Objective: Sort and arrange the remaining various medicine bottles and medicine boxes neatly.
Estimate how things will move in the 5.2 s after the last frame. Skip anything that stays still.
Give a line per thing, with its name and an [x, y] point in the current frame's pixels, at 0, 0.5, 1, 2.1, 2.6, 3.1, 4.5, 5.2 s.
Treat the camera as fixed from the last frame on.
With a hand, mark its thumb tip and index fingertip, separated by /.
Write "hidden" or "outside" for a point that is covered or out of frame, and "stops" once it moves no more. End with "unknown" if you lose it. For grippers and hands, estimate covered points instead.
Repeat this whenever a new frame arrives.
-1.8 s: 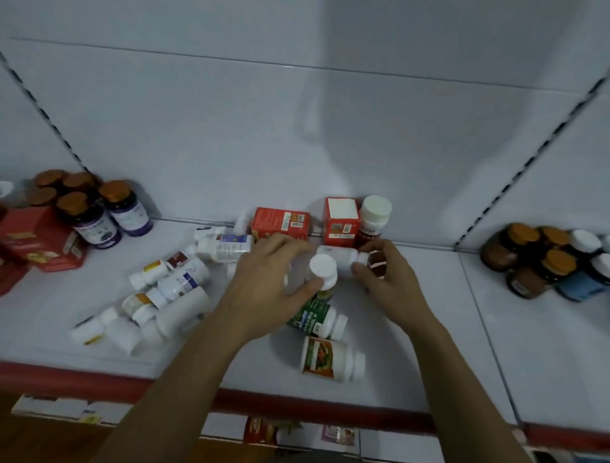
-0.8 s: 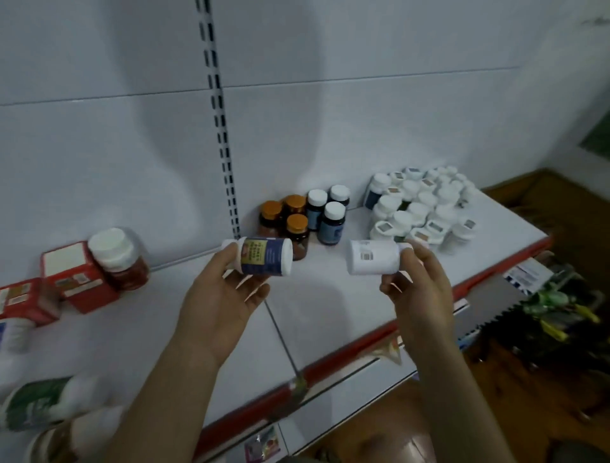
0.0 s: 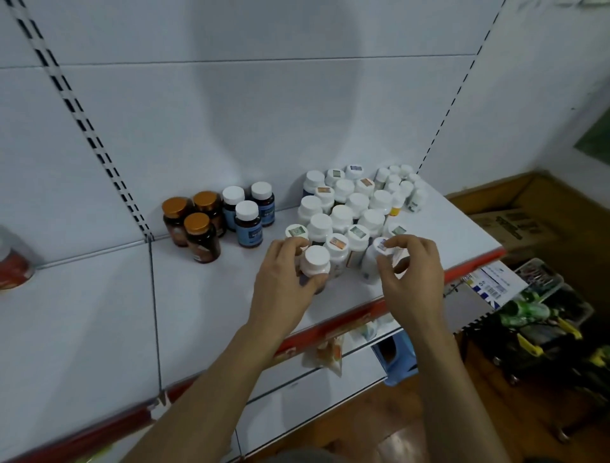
small white bottle with yellow label: outside outside outside outside outside outside outside [204, 250]
small white bottle with maroon label: outside outside outside outside outside outside outside [329, 256]
left hand: [325, 277]/[307, 245] [6, 322]/[2, 307] outside outside unknown
right hand: [381, 254]/[385, 242] [174, 244]/[173, 229] outside outside outside outside outside [352, 257]/[327, 253]

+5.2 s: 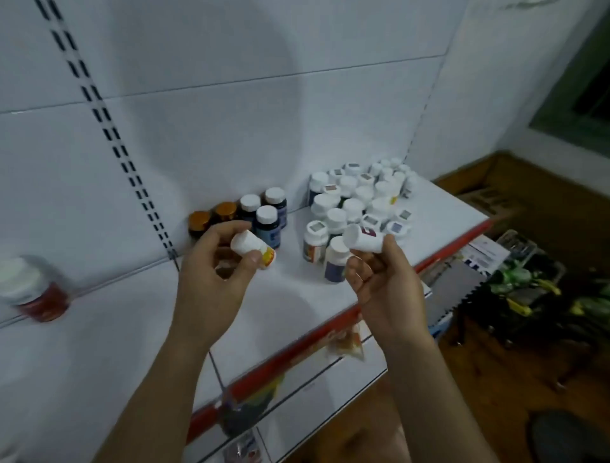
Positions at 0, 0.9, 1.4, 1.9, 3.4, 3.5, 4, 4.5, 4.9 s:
small white bottle with yellow label: [254, 249] [439, 171] [440, 177] hidden hidden hidden hidden hidden hidden
small white bottle with maroon label: [364, 239] [442, 190] [427, 185] [423, 189] stops
white bottle with green label: hidden hidden hidden hidden outside outside [232, 270] [304, 192] [302, 209]
white bottle with green label: hidden hidden hidden hidden [65, 304] [112, 288] [296, 238] [309, 173] [305, 187]
left hand: [256, 253]/[251, 228] [421, 178]/[422, 167] [415, 182]/[412, 172] [292, 220]/[283, 203] outside outside [245, 277]/[217, 251] [310, 202]/[303, 176] [302, 214]/[297, 191]
right hand: [384, 237]/[360, 237] [449, 182]/[448, 177] [435, 187]/[439, 175] [377, 177]/[370, 164] [88, 298]/[87, 289] [140, 288]/[132, 279] [316, 234]/[315, 220] [311, 167]/[304, 153] [305, 189]/[297, 178]

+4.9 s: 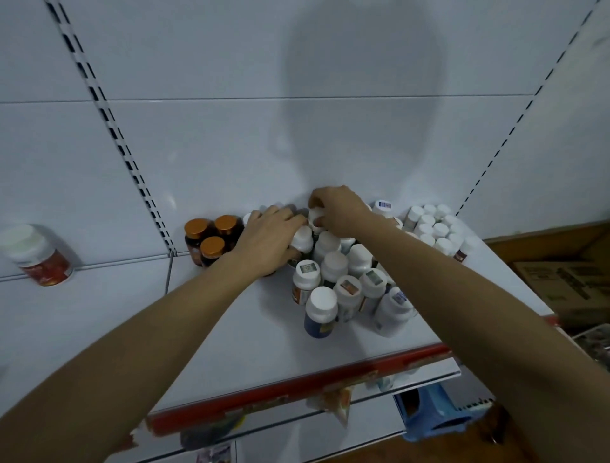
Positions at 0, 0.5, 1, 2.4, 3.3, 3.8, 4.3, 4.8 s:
red bottle with white cap: [36, 256] [36, 256] [3, 249] outside outside stops
left hand: [300, 248]/[303, 221] [146, 273]/[146, 249] outside unknown
right hand: [316, 220]/[312, 206] [241, 217]/[240, 200] outside outside outside outside outside outside

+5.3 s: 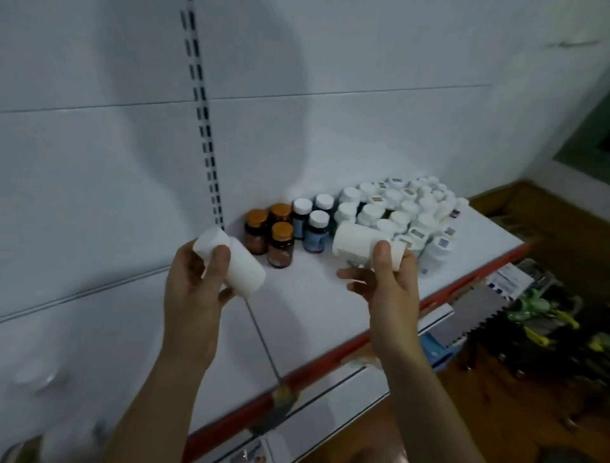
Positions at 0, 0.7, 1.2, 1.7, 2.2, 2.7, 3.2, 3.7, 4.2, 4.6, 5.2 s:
large plain white bottle: [230, 262] [376, 260] [381, 258] stops
small white bottle with orange-yellow label: [38, 377] [38, 377] [38, 377] [43, 374] [136, 294] [437, 193] [491, 208] [458, 194] hidden hidden hidden
white bottle with purple-blue label: [368, 247] [426, 260] [429, 265] stops
small white bottle with maroon label: outside outside outside outside outside [362, 200] [441, 176] [425, 193] hidden hidden hidden
white bottle with orange and green label: [59, 448] [59, 448] [59, 448] [59, 448] [59, 448] hidden hidden hidden hidden hidden [19, 411]
left hand: [228, 244]/[217, 237] [389, 270]/[375, 245] [217, 304]/[215, 278] outside outside [354, 202]/[356, 189] [441, 172]/[443, 165] [423, 192]/[426, 187] [333, 191]/[327, 181] [60, 373]/[38, 358] outside
right hand: [386, 240]/[379, 237] [420, 270]/[432, 243] [312, 254]/[310, 231] [21, 400]/[8, 373] [113, 304]/[119, 271] [442, 200]/[446, 186] [493, 206]/[502, 196] [462, 191]/[459, 189] [418, 180]/[413, 170] [251, 262]/[238, 236] outside

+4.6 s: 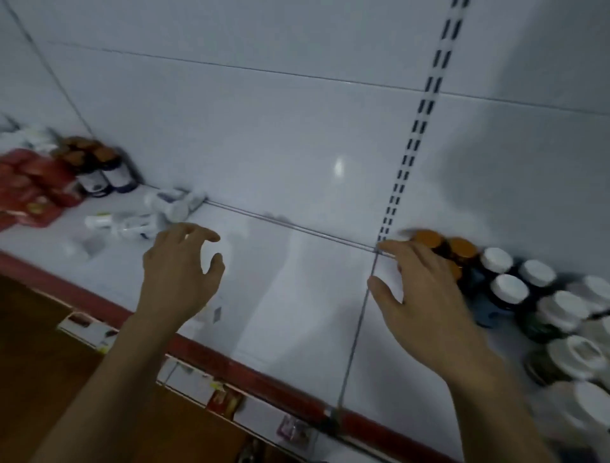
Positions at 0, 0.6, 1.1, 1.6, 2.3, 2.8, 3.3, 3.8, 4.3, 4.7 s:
white bottle with blue stripe label: [139, 225] [139, 229] [146, 204] [339, 237] outside outside outside outside stops
white bottle with orange and green label: hidden [197, 265] [235, 232] [440, 291] outside hidden hidden hidden hidden hidden
white bottle with blue and grey label: [168, 204] [168, 204] [168, 204] [168, 204] [168, 204] [168, 204] [168, 204] [168, 204] [168, 204] [156, 213]
left hand: [216, 259]/[214, 242] [109, 240]/[112, 213] [109, 192]/[125, 193] [315, 217]/[334, 230] outside outside outside [350, 286]/[351, 259] [84, 253]/[80, 228] [112, 237]/[95, 202]
right hand: [374, 277]/[380, 244] [160, 267]/[176, 244] [222, 213]/[219, 215] [462, 313]/[463, 295] outside outside outside [577, 332]/[579, 303] [174, 234]/[175, 204] [160, 228]/[151, 192]

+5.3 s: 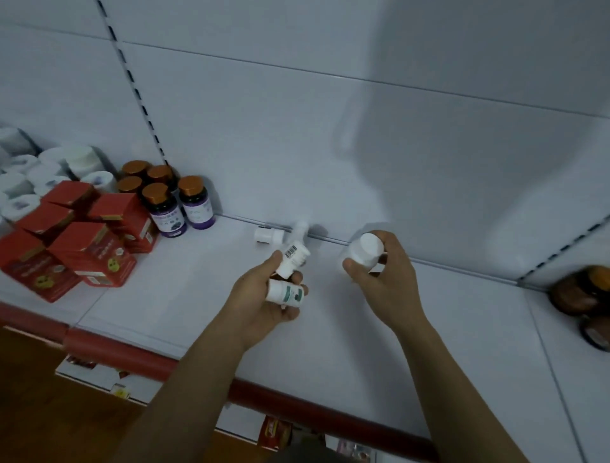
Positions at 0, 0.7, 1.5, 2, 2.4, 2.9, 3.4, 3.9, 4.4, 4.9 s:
white bottle with blue and grey label: [362, 254] outside outside stops
small white bottle with yellow stripe and barcode: [293, 259] [589, 293] outside outside outside outside hidden hidden hidden hidden
small white bottle with green label: [285, 293] [574, 331] outside outside outside outside hidden hidden hidden hidden
small white bottle with dark red label: [269, 236] [269, 236] [269, 236] [269, 236] [269, 236] [269, 236] [269, 236] [269, 236] [269, 236] [439, 268]
small plain white bottle: [299, 232] [299, 232] [299, 232] [299, 232] [299, 232] [299, 232] [299, 232] [299, 232] [394, 255] [527, 288]
left hand: [283, 254]/[302, 266] [559, 267]/[595, 289] outside outside outside outside outside [314, 309]/[296, 286] [263, 267]/[259, 213] [443, 257]/[446, 255]
right hand: [347, 261]/[364, 239] outside outside outside outside outside outside [453, 315]/[442, 277] [304, 256]/[308, 248] [520, 302]/[526, 273]

